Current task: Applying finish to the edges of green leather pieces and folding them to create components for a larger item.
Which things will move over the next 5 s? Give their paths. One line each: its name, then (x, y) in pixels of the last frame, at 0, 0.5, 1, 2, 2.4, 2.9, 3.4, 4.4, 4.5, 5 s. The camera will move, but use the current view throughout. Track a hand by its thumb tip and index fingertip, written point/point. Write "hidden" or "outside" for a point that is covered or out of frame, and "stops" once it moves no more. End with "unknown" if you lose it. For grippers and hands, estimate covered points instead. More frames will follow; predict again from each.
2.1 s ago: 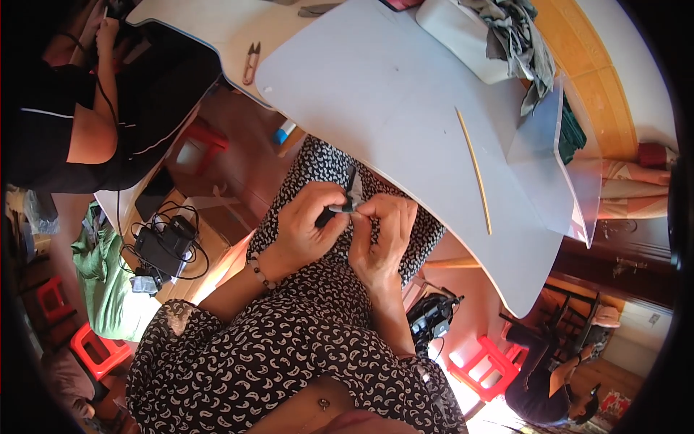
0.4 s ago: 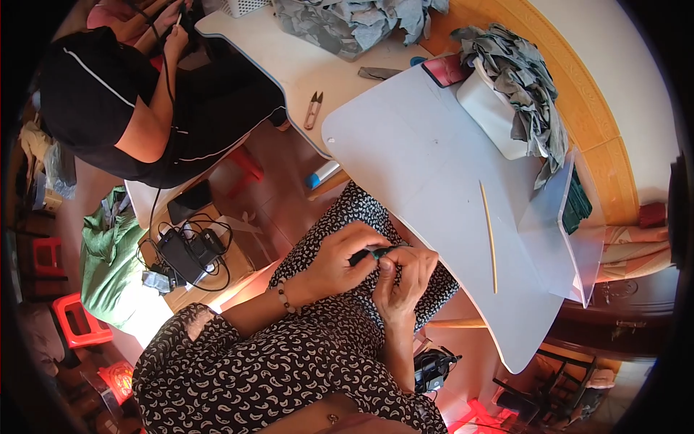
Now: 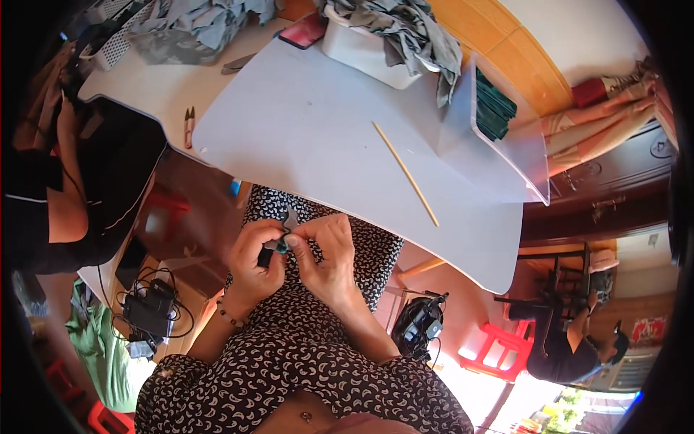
green and grey leather piece: (280, 239) (296, 241) (342, 238) (316, 242) (308, 243) (306, 245) (304, 252) (303, 256) (298, 249) (292, 237)
left hand: (282, 247)/(281, 233) (300, 246)/(300, 230) (332, 241)/(345, 230) (315, 244)/(315, 228) (311, 248)/(305, 234) (308, 246)/(304, 231) (304, 252)/(305, 239) (303, 260)/(305, 243) (303, 256)/(300, 240) (299, 243)/(292, 228)
right hand: (293, 237)/(301, 235) (306, 241)/(315, 239) (354, 246)/(365, 249) (322, 242)/(332, 241) (317, 244)/(323, 241) (314, 246)/(318, 245) (325, 242)/(323, 234) (310, 247)/(315, 230) (308, 246)/(316, 233) (305, 239)/(309, 232)

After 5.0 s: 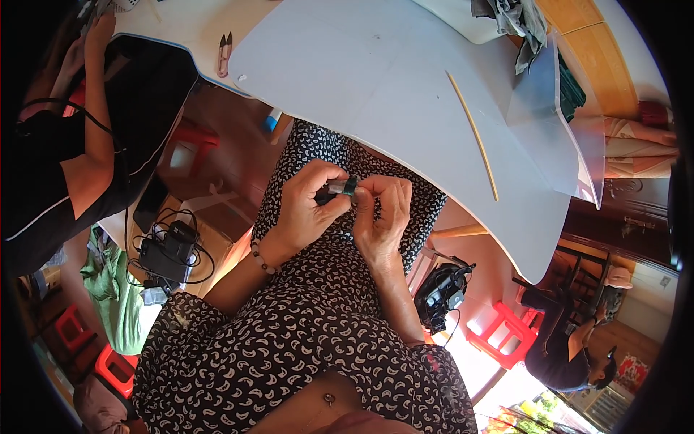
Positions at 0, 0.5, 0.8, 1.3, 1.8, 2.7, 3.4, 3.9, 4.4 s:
green and grey leather piece: (342, 188) (348, 191) (348, 189) (343, 178) (354, 199) (344, 212) (354, 200) (346, 199) (353, 213)
left hand: (348, 195)/(343, 177) (354, 197)/(351, 178) (351, 199)/(352, 187) (343, 184)/(343, 176) (346, 191)/(351, 184) (343, 191)/(343, 191) (347, 186)/(352, 196) (333, 186)/(348, 189) (339, 184)/(351, 197)
right hand: (356, 190)/(363, 184) (370, 183)/(371, 184) (365, 182)/(371, 184) (355, 194)/(357, 183) (366, 184)/(364, 185) (356, 204)/(359, 191) (349, 213)/(365, 196) (354, 204)/(359, 195) (373, 215)/(374, 200)

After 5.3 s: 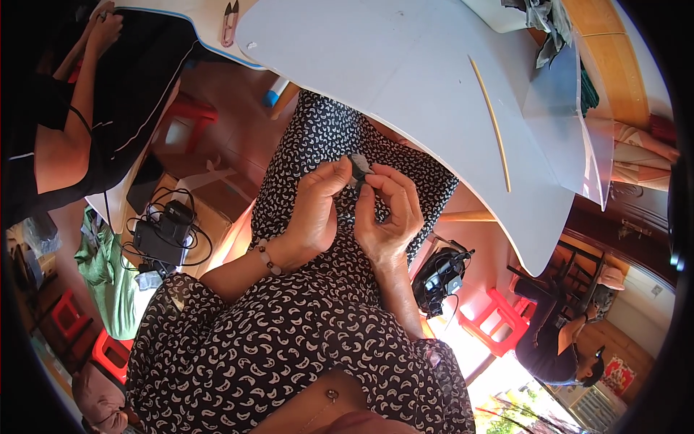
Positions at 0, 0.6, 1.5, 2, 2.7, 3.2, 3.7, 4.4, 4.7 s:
green and grey leather piece: (359, 170) (361, 168) (365, 168) (373, 168) (367, 173) (369, 174) (367, 168) (366, 165) (347, 181)
left hand: (345, 159)/(362, 168) (343, 158)/(362, 159) (351, 173)/(369, 177) (360, 165)/(362, 159) (354, 173)/(354, 161) (360, 176)/(361, 164) (355, 172)/(356, 168) (360, 180)/(357, 174) (333, 159)/(334, 160)

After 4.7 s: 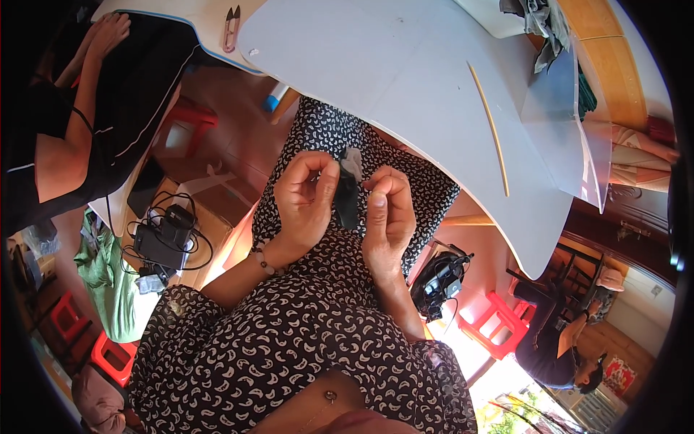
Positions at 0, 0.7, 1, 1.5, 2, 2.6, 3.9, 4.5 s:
green and grey leather piece: (347, 188) (362, 192) (365, 197) (361, 214) (365, 195) (359, 205) (363, 198) (363, 194)
left hand: (332, 166)/(334, 167) (352, 177)/(353, 175) (359, 183)/(359, 181) (361, 188)/(357, 189) (375, 210)/(367, 174) (353, 191)/(360, 188) (362, 197)/(367, 182) (358, 198)/(363, 179)

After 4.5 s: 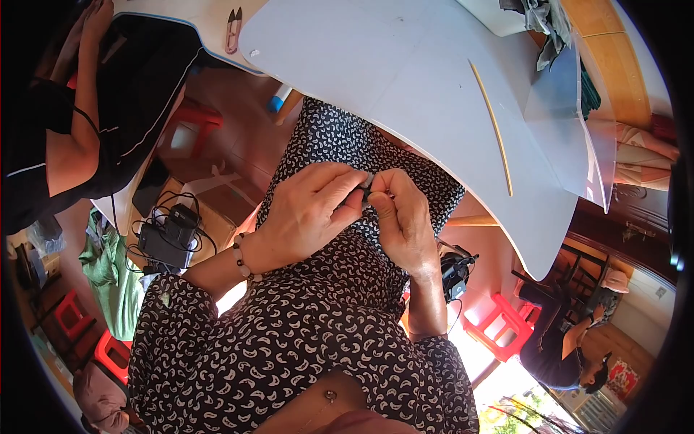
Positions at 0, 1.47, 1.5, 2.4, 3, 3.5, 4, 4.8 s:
green and grey leather piece: (363, 192) (382, 231) (383, 230) (389, 204) (390, 217) (386, 219) (388, 205) (395, 181)
left hand: (358, 196)/(363, 177) (378, 209)/(381, 199) (379, 207)/(381, 197) (377, 195)/(373, 192) (382, 208)/(377, 197) (377, 197)/(371, 194) (382, 188)/(374, 189) (382, 200)/(387, 188)
right hand: (377, 192)/(379, 195) (409, 215)/(405, 203) (410, 215)/(406, 202) (403, 199)/(411, 204) (401, 211)/(406, 214) (411, 211)/(407, 193) (393, 197)/(404, 191) (399, 195)/(406, 194)

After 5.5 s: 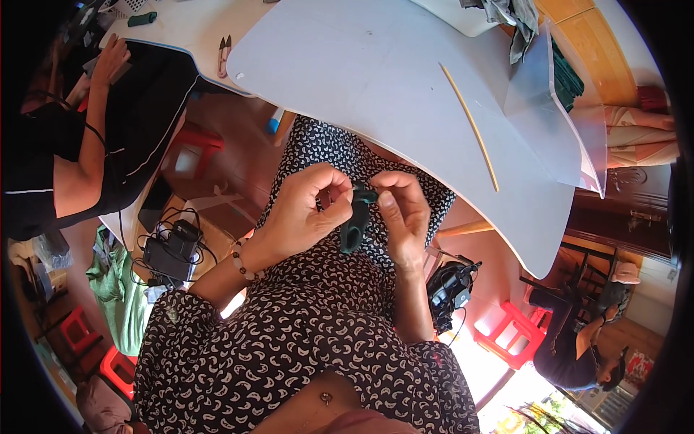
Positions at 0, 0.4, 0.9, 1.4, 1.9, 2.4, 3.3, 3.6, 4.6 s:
green and grey leather piece: (356, 215) (362, 228) (358, 217) (353, 209) (351, 198) (351, 216) (355, 198) (350, 202) (361, 188)
left hand: (349, 199)/(343, 194) (357, 203)/(353, 198) (351, 193)/(346, 189) (365, 217)/(357, 192) (317, 192)/(335, 200) (361, 216)/(360, 194) (346, 190)/(347, 184) (343, 188)/(349, 183) (339, 197)/(339, 188)
right hand: (380, 192)/(380, 181) (374, 204)/(381, 197) (384, 200)/(394, 194) (378, 191)/(382, 195) (402, 190)/(382, 190) (377, 192)/(371, 195) (370, 201)/(379, 195) (367, 196)/(365, 196) (361, 193)/(369, 186)

